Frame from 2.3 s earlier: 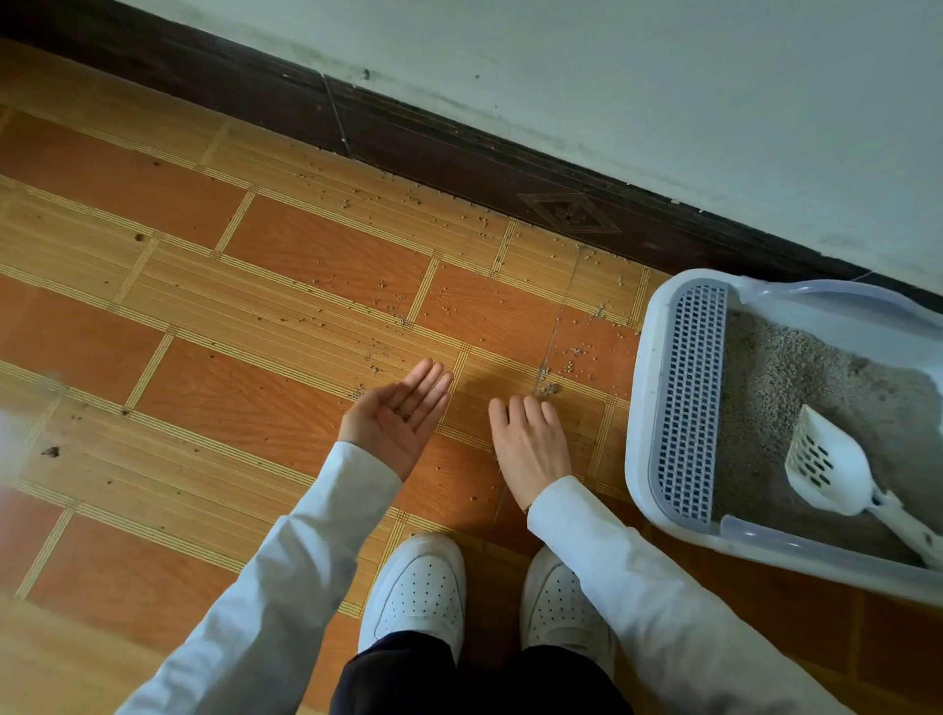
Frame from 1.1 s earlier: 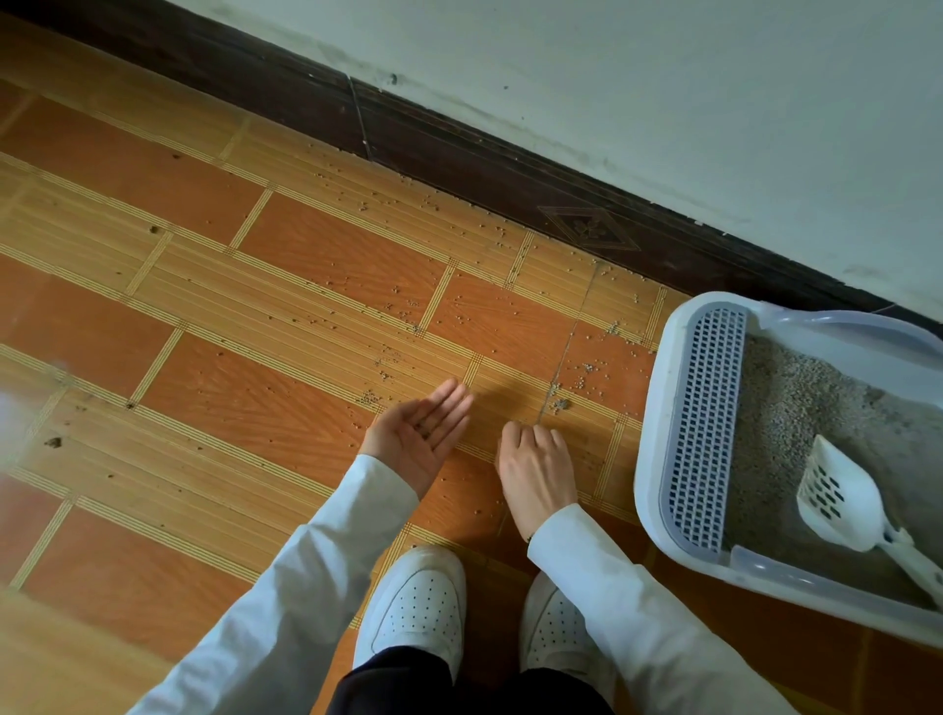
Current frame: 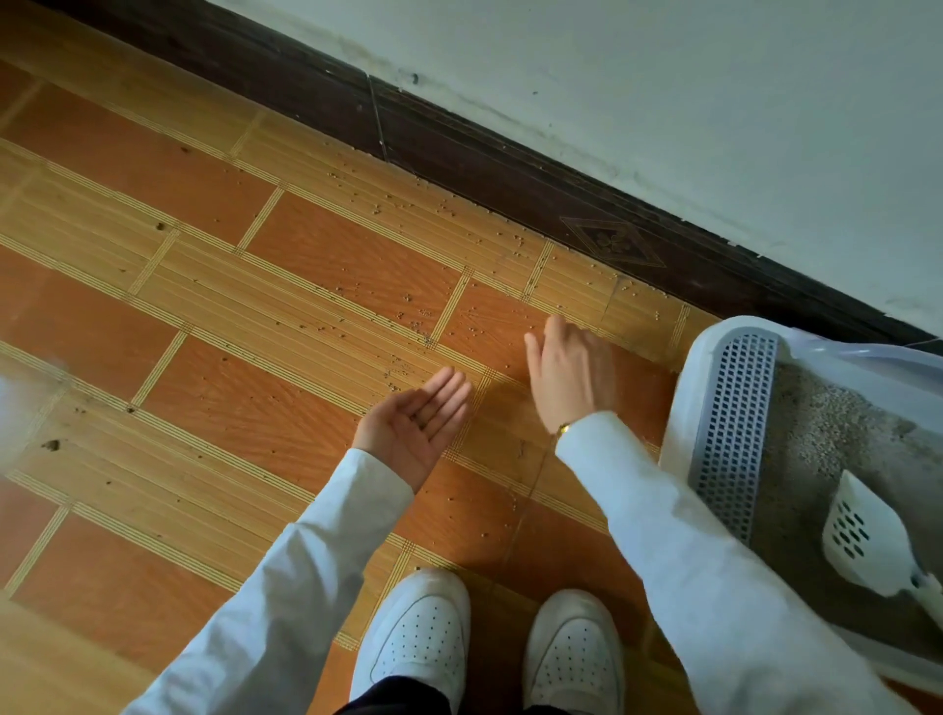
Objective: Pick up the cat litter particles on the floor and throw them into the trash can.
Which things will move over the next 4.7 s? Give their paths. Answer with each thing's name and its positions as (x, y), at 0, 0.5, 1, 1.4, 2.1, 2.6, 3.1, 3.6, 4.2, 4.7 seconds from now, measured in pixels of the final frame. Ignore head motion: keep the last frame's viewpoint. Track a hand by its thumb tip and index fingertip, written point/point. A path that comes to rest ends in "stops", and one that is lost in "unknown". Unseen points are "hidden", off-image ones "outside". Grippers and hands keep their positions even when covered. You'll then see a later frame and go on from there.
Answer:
bunch of grey cat litter particles: (417, 420) (411, 378) (407, 359) (405, 365) (395, 353) (388, 361) (291, 374) (289, 390) (286, 409) (325, 395)
left hand: (426, 394)/(463, 378) (417, 351)/(451, 333) (414, 336)/(445, 313) (408, 339)/(439, 321) (398, 327)/(430, 307) (389, 335)/(420, 316) (289, 351)/(317, 315) (328, 365)/(357, 335) (286, 381)/(315, 346) (324, 369)/(356, 337)
right hand: (533, 329)/(548, 336) (541, 303)/(534, 300) (519, 267)/(537, 273) (531, 273)/(534, 265) (511, 239)/(534, 238) (413, 298)/(429, 299) (460, 298)/(478, 289) (327, 370)/(337, 370) (388, 384)/(394, 396) (385, 295)/(411, 296)

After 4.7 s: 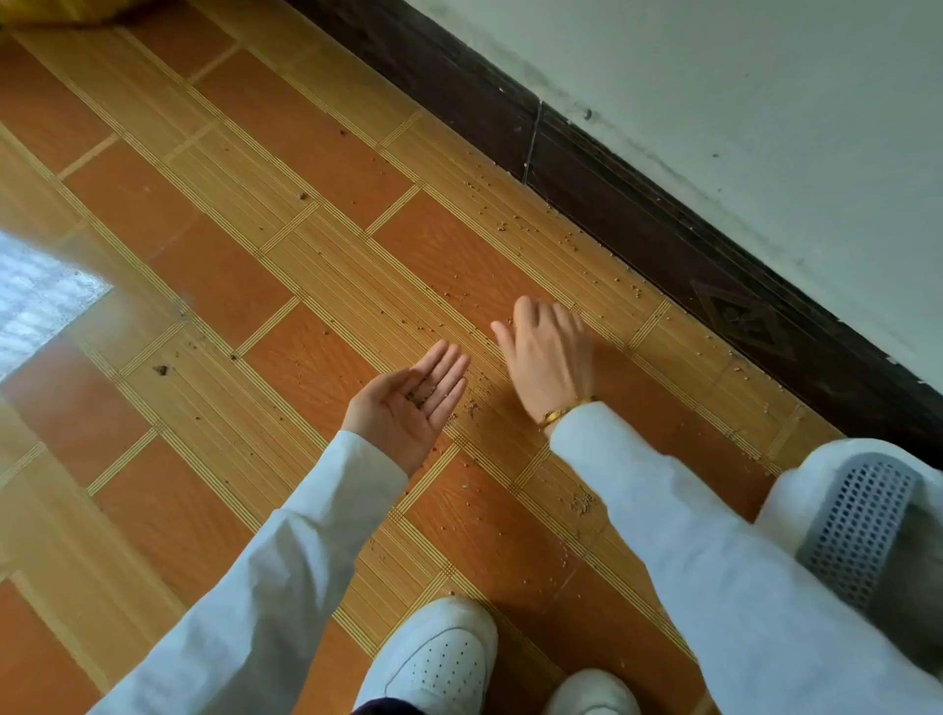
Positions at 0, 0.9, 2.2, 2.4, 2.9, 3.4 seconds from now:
bunch of grey cat litter particles: (414, 400) (419, 371) (497, 395) (532, 417) (551, 456) (544, 434)
left hand: (420, 374)/(457, 351) (425, 345)/(461, 323) (508, 370)/(546, 352) (547, 392)/(587, 380) (570, 430)/(611, 424) (560, 407)/(606, 393)
right hand: (496, 317)/(518, 324) (500, 283)/(506, 288) (680, 375)/(665, 384) (653, 494)/(660, 504) (648, 484)/(668, 487) (661, 441)/(669, 474)

